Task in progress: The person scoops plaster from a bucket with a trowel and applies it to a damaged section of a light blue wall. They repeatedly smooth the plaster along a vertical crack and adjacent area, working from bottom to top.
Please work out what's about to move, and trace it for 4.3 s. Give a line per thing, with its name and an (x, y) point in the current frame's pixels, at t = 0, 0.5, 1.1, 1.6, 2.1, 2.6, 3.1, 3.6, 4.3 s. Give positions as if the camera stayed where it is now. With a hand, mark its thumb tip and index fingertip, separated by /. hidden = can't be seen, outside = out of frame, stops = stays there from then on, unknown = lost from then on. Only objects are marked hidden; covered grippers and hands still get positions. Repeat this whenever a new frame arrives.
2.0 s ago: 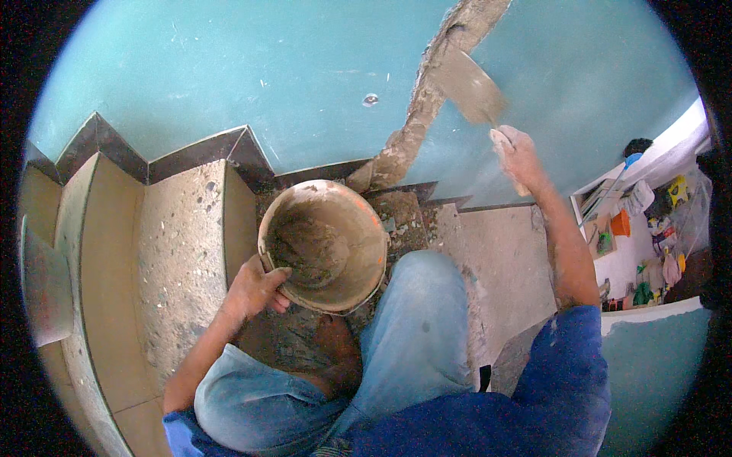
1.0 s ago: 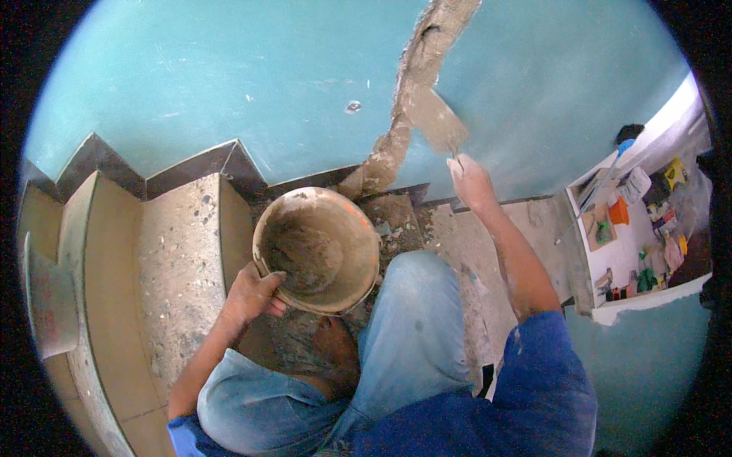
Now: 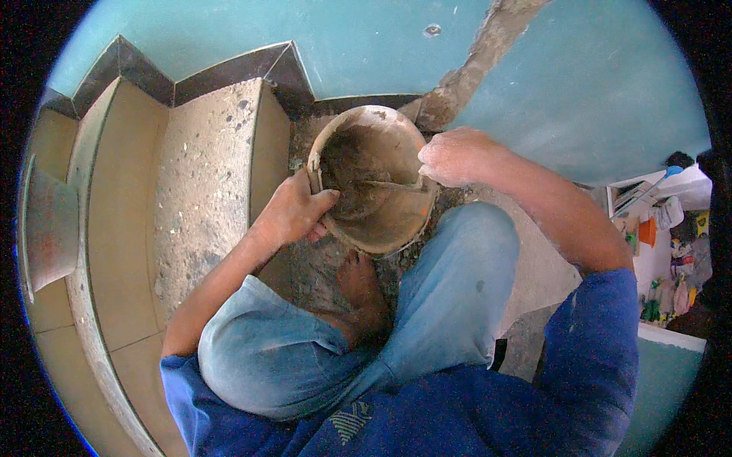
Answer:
round tan plaster bucket: (373, 179) (366, 178) (359, 176) stops
metal trowel with pale handle: (403, 187) (394, 211) (413, 172) (506, 100) (446, 66) (456, 91) (540, 97) (561, 57) (499, 109)
left hand: (333, 192)/(327, 186) (332, 185)/(323, 190) (308, 167)/(307, 194) (304, 167)/(308, 194) (301, 171)/(304, 198) (302, 170)/(306, 195) (301, 174)/(305, 193) (305, 170)/(307, 191) (310, 170)/(305, 191)
right hand: (429, 174)/(443, 167) (421, 193)/(437, 190) (458, 173)/(455, 192) (501, 135)/(498, 130) (427, 107)/(440, 99) (456, 117)/(461, 113) (543, 140)/(551, 129) (579, 89)/(589, 92) (550, 152)/(561, 141)

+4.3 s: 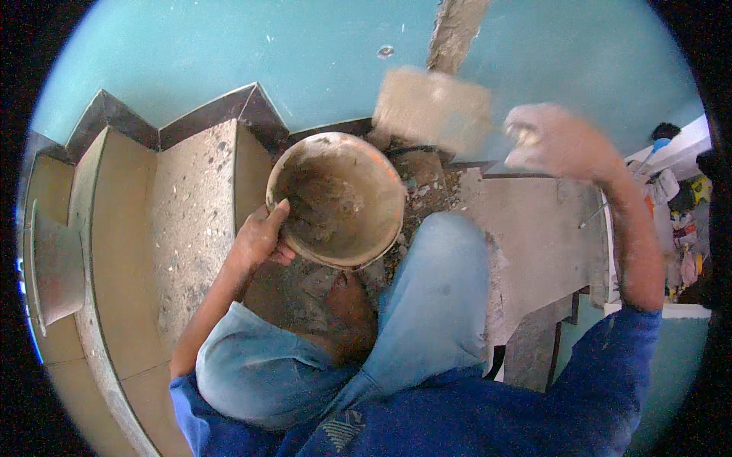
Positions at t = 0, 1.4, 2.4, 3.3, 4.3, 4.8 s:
round tan plaster bucket: (335, 200) (341, 210) (365, 177) (384, 202) (277, 328) (326, 323)
metal trowel with pale handle: (455, 119) (357, 182) (527, 236) (673, 216) (553, 40) (534, 44)
left hand: (286, 202)/(286, 222) (295, 208)/(290, 221) (286, 224)/(292, 200) (314, 360)/(310, 318) (279, 448)/(266, 419) outside/(307, 424)
right hand: (512, 152)/(524, 138) (399, 193)/(391, 172) (572, 271)/(580, 247) (701, 267)/(700, 238) (583, 77)/(580, 87) (558, 78)/(560, 86)

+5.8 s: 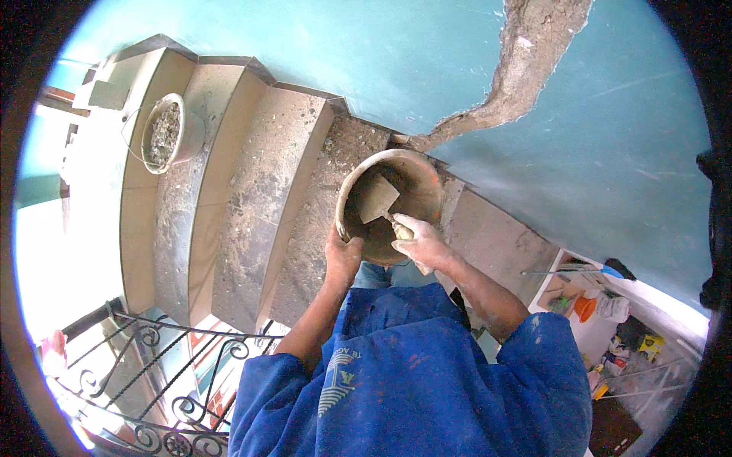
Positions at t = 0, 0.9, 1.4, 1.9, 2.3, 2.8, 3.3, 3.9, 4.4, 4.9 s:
round tan plaster bucket: (389, 206) (345, 213) (327, 216) (342, 207) (369, 200) (379, 204) (388, 198) (396, 194) (373, 196) (363, 202)
metal trowel with pale handle: (384, 207) (450, 156) (444, 142) (445, 163) (404, 226) (403, 204) (406, 192) (427, 196) (497, 157) (525, 155)
left hand: (356, 240)/(348, 219) (322, 245)/(315, 229) (307, 248)/(297, 231) (320, 241)/(312, 225) (340, 234)/(333, 213) (346, 234)/(336, 204) (350, 227)/(343, 200) (365, 218)/(360, 198) (345, 225)/(338, 205) (337, 233)/(329, 212)
right hand: (395, 244)/(395, 216) (434, 188)/(448, 169) (426, 173)/(442, 154) (429, 199)/(442, 177) (406, 257)/(414, 253) (405, 244)/(412, 225) (410, 239)/(418, 214) (449, 238)/(453, 217) (488, 198)/(498, 182) (504, 203)/(515, 190)

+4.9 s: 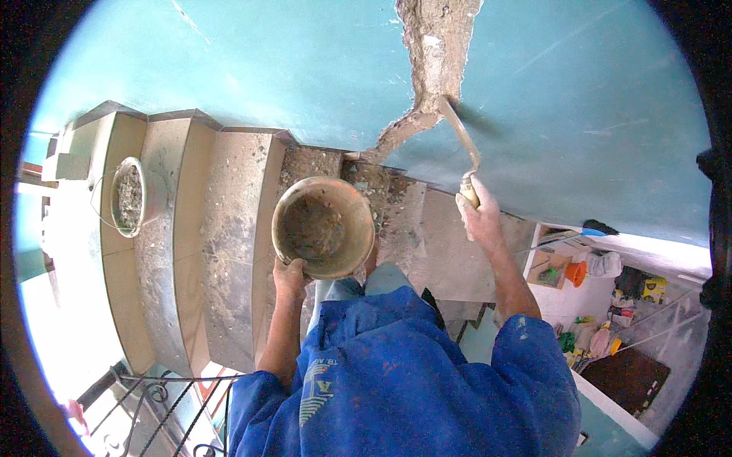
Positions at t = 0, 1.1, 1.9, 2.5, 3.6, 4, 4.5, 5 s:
round tan plaster bucket: (323, 227) (324, 230) (320, 235) (333, 225) (360, 204) (349, 210) (335, 227) (324, 229)
metal trowel with pale handle: (468, 146) (427, 175) (391, 144) (394, 180) (358, 205) (387, 196) (393, 139) (385, 124)
left hand: (304, 262)/(294, 244) (304, 264)/(295, 247) (301, 269)/(291, 252) (312, 258)/(304, 241) (328, 243)/(319, 224) (325, 244)/(319, 226) (314, 259)/(306, 239) (303, 263)/(295, 243)
right hand: (456, 198)/(466, 182) (422, 215)/(433, 197) (367, 178)/(382, 171) (396, 230)/(397, 211) (361, 238)/(357, 239) (380, 237)/(379, 227) (367, 162)/(395, 146) (353, 161)/(374, 138)

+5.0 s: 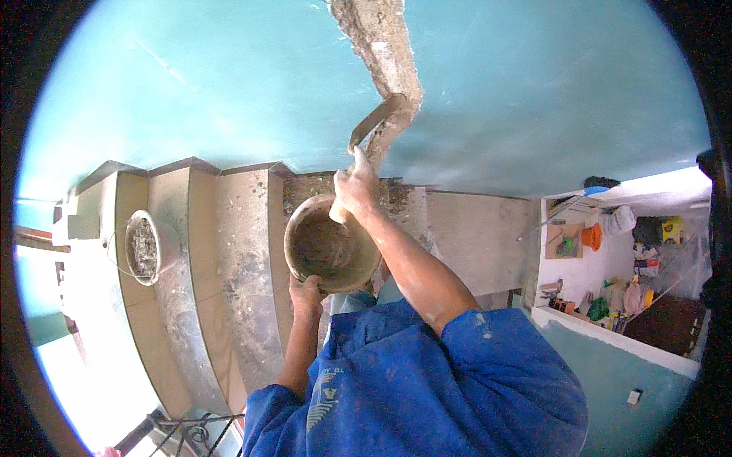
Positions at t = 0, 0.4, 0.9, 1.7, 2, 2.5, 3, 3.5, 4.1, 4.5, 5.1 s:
round tan plaster bucket: (332, 243) (339, 239) (335, 243) (334, 241) (336, 235) (364, 226) (376, 223) (367, 218) (357, 228) (355, 229) (370, 217)
metal trowel with pale handle: (364, 133) (403, 176) (434, 148) (446, 139) (432, 166) (378, 211) (374, 215) (416, 187) (456, 121) (451, 118) (395, 209)
left hand: (319, 279)/(307, 262) (324, 276)/(312, 260) (322, 279)/(310, 264) (322, 278)/(309, 262) (325, 271)/(313, 256) (343, 264)/(328, 241) (349, 257)/(334, 234) (346, 253)/(338, 238) (340, 265)/(329, 249) (339, 265)/(330, 249) (349, 257)/(340, 240)
right hand: (343, 172)/(358, 147) (405, 221)/(417, 206) (433, 190)/(439, 173) (442, 182)/(450, 173) (444, 219)/(448, 205) (391, 247)/(393, 229) (395, 248)/(395, 227) (431, 232)/(435, 204) (459, 164)/(460, 154) (452, 161)/(459, 151) (417, 244)/(415, 225)

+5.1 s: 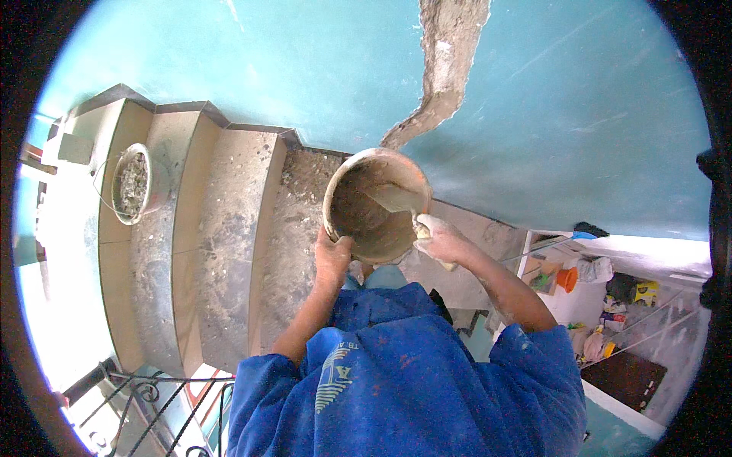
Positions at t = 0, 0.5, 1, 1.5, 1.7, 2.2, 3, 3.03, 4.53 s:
round tan plaster bucket: (376, 206) (381, 206) (359, 203) (335, 214) (331, 218) (323, 218) (334, 220) (334, 219) (377, 225)
metal trowel with pale handle: (404, 203) (377, 201) (411, 190) (424, 131) (410, 120) (401, 128) (405, 145) (401, 154) (384, 222)
left hand: (347, 240)/(340, 222) (350, 241)/(339, 217) (334, 236)/(328, 219) (311, 246)/(303, 228) (307, 249)/(298, 232) (299, 252)/(291, 233) (310, 252)/(303, 233) (311, 252)/(304, 233) (346, 255)/(340, 235)
right hand: (417, 242)/(418, 224) (398, 238)/(397, 212) (417, 234)/(424, 216) (407, 166)/(420, 162) (378, 142)/(400, 134) (365, 163)/(383, 146) (402, 184)/(409, 162) (403, 193)/(410, 170) (387, 264)/(394, 241)

